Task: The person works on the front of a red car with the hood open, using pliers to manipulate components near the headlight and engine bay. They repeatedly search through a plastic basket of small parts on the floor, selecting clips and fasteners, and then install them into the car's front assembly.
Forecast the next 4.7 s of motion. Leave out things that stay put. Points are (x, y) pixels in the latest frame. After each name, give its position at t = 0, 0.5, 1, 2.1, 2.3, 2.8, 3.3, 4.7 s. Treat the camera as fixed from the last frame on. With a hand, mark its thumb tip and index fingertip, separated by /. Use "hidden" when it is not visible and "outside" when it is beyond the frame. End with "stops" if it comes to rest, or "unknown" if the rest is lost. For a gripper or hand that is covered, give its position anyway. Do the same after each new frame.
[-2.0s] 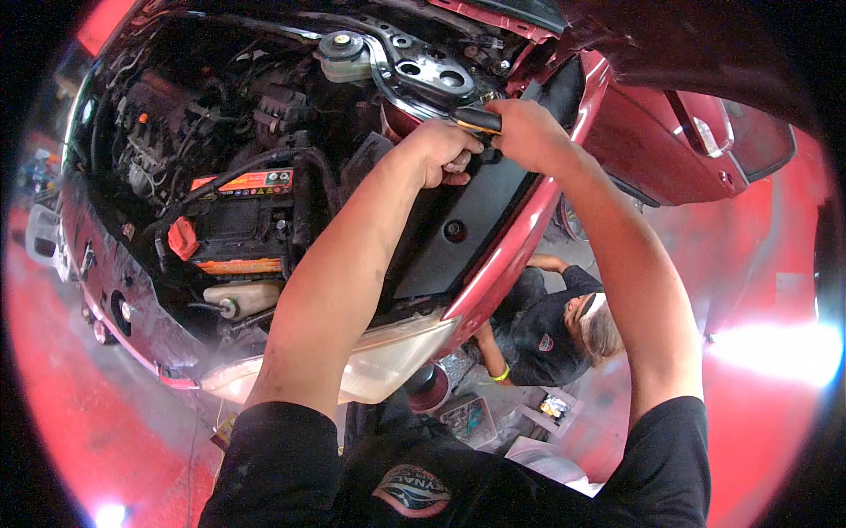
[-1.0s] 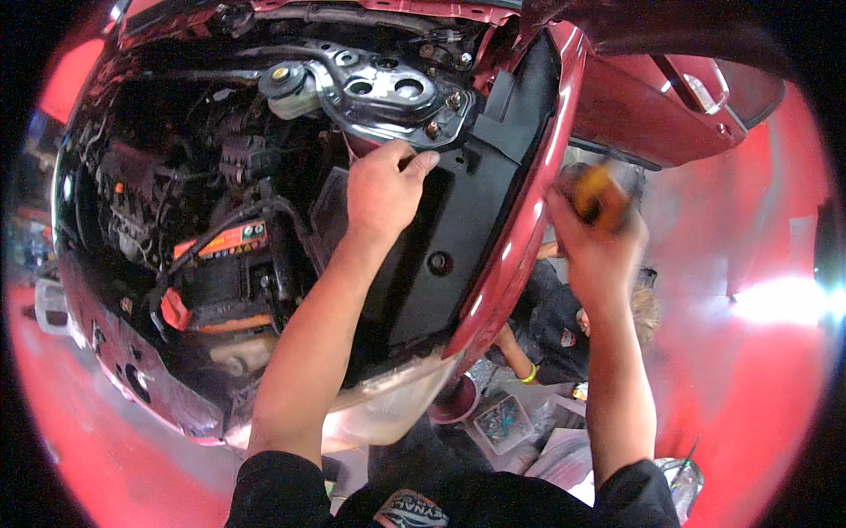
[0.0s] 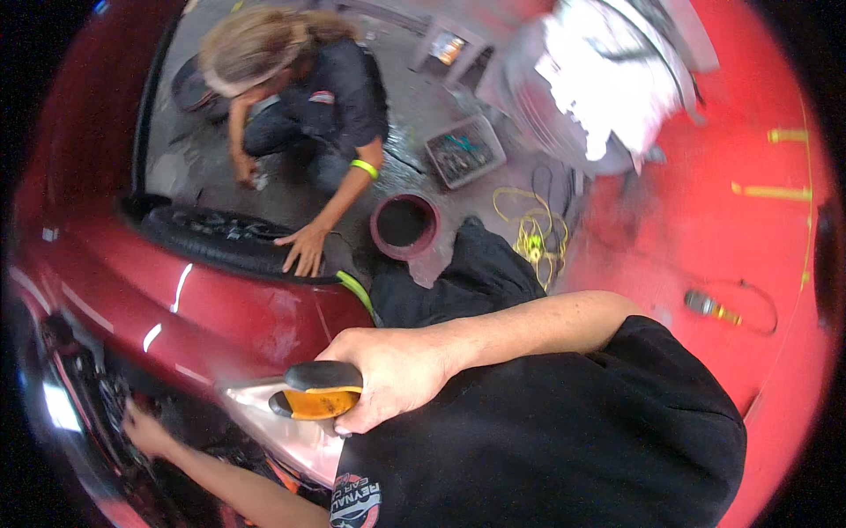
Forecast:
yellow and black pliers: (321, 393) (541, 245) (583, 241) (509, 193) (504, 176) (516, 149) stops
teal scissors: (461, 144) (461, 144) (461, 144) (461, 144) (461, 144) (451, 151) (448, 168) (459, 160)
left hand: (127, 399)/(126, 411) (526, 273)/(541, 253) (568, 254)/(577, 241) (470, 190)/(466, 180) (458, 199)/(455, 197) (470, 165)/(472, 157) (445, 169)/(445, 163) (462, 162)/(458, 157)
right hand: (348, 427)/(332, 411) (533, 257)/(528, 255) (575, 248)/(571, 244) (502, 187)/(502, 187) (498, 173)/(499, 171) (511, 142)/(511, 140) stops

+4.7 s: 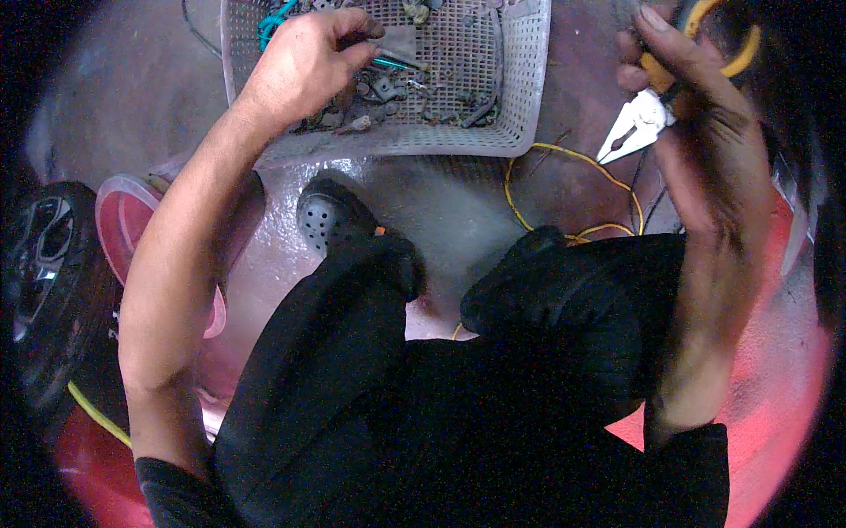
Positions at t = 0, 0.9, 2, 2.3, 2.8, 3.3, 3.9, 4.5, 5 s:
yellow and black pliers: (671, 84) (636, 93) (607, 81) (607, 83) (597, 86) (540, 121) (572, 75) (689, 104) (697, 95)
small gray fastener clip: hidden hidden (446, 98) (437, 95) (455, 105) (478, 108) (515, 29) hidden hidden
left hand: (369, 44)/(369, 23) (448, 111)/(445, 104) (436, 97)/(442, 99) (424, 90)/(432, 99) (444, 100)/(445, 106) (464, 106)/(464, 113) (513, 41)/(500, 43) outside (481, 123)/(476, 122)
right hand: (665, 35)/(648, 12) (606, 26)/(611, 32) (563, 38)/(568, 37) (567, 32)/(568, 32) (549, 46)/(556, 48) (493, 100)/(497, 104) (539, 37)/(538, 40) outside (705, 22)/(684, 20)

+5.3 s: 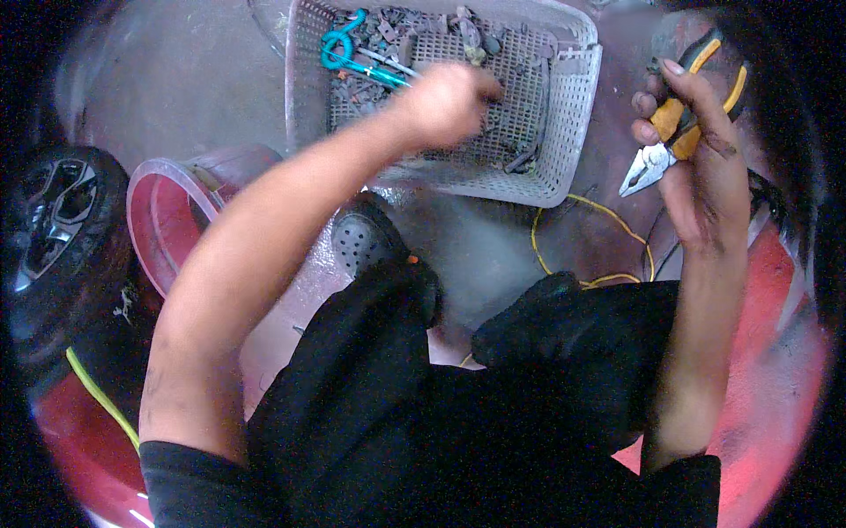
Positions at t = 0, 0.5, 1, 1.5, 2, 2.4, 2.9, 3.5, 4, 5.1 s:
yellow and black pliers: (674, 129) (621, 111) (601, 118) (538, 217) (570, 201) (573, 186) (581, 176) (576, 178) (569, 175) (613, 154)
teal scissors: (370, 71) (370, 71) (370, 71) (370, 71) (370, 71) (370, 71) (370, 71) (397, 77) (436, 108) (443, 107)
round-headed push clip: hidden (364, 91) (391, 112) (498, 190) (528, 191) (532, 165) (540, 156) (537, 158) (526, 154) (572, 122)
left hand: (473, 106)/(484, 96) (366, 103)/(359, 72) (398, 133)/(388, 100) (492, 225)/(473, 213) (423, 147)/(391, 105) (511, 210)/(499, 155) (386, 134)/(374, 128) (410, 84)/(386, 38) (438, 164)/(431, 117) (435, 159)/(457, 121)
right hand: (673, 67)/(659, 67) (583, 65)/(588, 67) (549, 79)/(558, 90) (494, 202)/(503, 203) (536, 189)/(533, 178) (541, 164)/(538, 153) (545, 155)/(544, 147) (542, 159)/(542, 151) (535, 150)/(537, 144) (579, 120)/(580, 117)

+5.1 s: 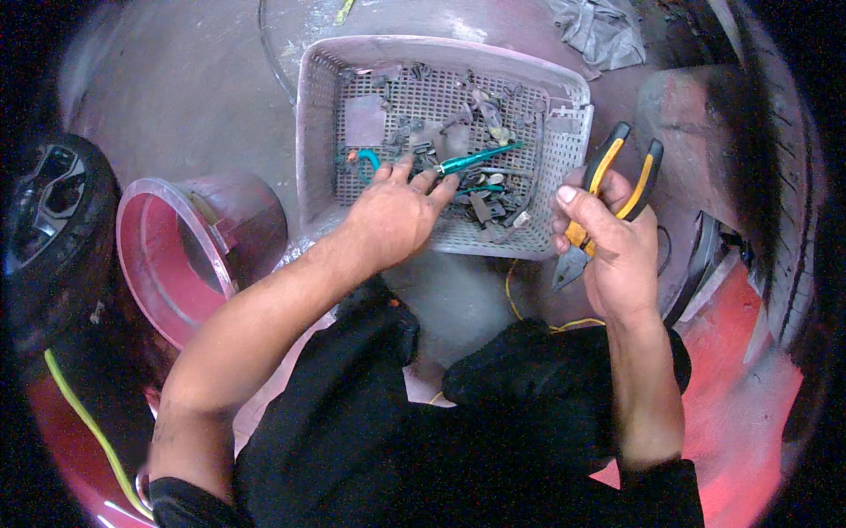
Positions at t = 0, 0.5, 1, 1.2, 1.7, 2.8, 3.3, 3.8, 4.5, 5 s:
yellow and black pliers: (595, 222) (611, 213) (613, 215) (613, 214) (631, 218) (632, 231) (640, 230) (631, 223) (644, 225) (622, 213)
teal scissors: (442, 168) (430, 176) (430, 176) (430, 176) (446, 123) (452, 102) (415, 114) stops
round-headed push clip: (560, 191) (583, 184) (586, 182) (585, 183) (603, 181) (610, 188) (622, 188) (612, 185) (627, 187) (609, 162)
left hand: (424, 211)/(448, 175) (512, 273)/(532, 237) (509, 257)/(506, 228) (509, 258)/(502, 226) (430, 140)/(462, 122) (458, 149)/(479, 121) (481, 86)/(482, 92) (457, 174)/(455, 163) (318, 128)/(296, 121) (326, 123)/(317, 115)
right hand: (568, 191)/(567, 186) (597, 171)/(598, 175) (599, 172)/(598, 174) (598, 174)/(597, 174) (622, 178)/(619, 167) (624, 190)/(621, 179) (634, 190)/(630, 181) (630, 184)/(624, 175) (636, 193)/(634, 170) (619, 167)/(609, 158)

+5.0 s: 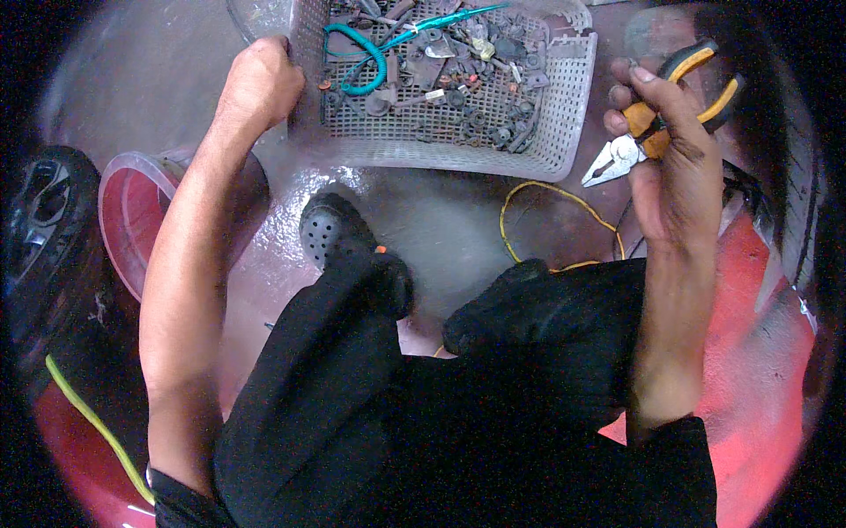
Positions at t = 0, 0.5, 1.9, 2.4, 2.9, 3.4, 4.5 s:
yellow and black pliers: (653, 124) (621, 108) outside hidden hidden hidden hidden
gray plastic parts basket: (439, 74) (438, 68) (365, 83) (365, 83) (365, 83) hidden hidden
round-headed push clip: (632, 67) (589, 44) hidden hidden hidden hidden hidden
left hand: (292, 66)/(282, 61) (297, 52)/(293, 43) unknown
right hand: (645, 72)/(631, 64) (604, 41)/(592, 52) unknown

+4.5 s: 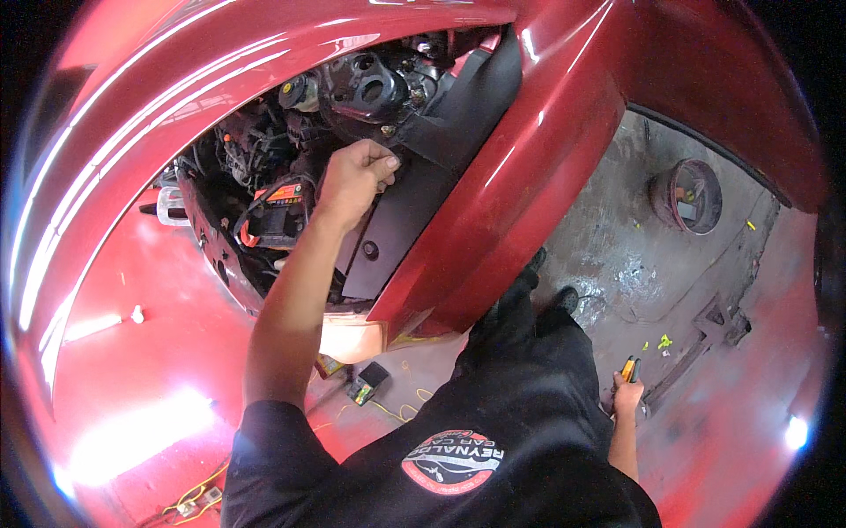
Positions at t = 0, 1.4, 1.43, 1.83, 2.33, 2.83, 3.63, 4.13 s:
yellow and black pliers: (627, 376) (622, 376) (621, 377) (618, 353) (625, 375) (622, 358) (618, 335) (617, 363)
round-headed push clip: (398, 161) (386, 173) (386, 172) (386, 181) (382, 169) (385, 176) stops
left hand: (394, 162)/(393, 163) (385, 167)/(376, 160) (384, 169)/(375, 162) (386, 171)/(383, 161) (357, 150)/(359, 188) (388, 165)/(376, 197) (390, 154)/(378, 184) (398, 169)/(380, 191)
right hand: (618, 373)/(620, 380) (610, 373)/(613, 379) (609, 374)/(612, 379) (606, 354)/(608, 361) (613, 372)/(616, 378) (610, 359)/(613, 367) (606, 334)/(611, 341) (605, 362)/(609, 367)

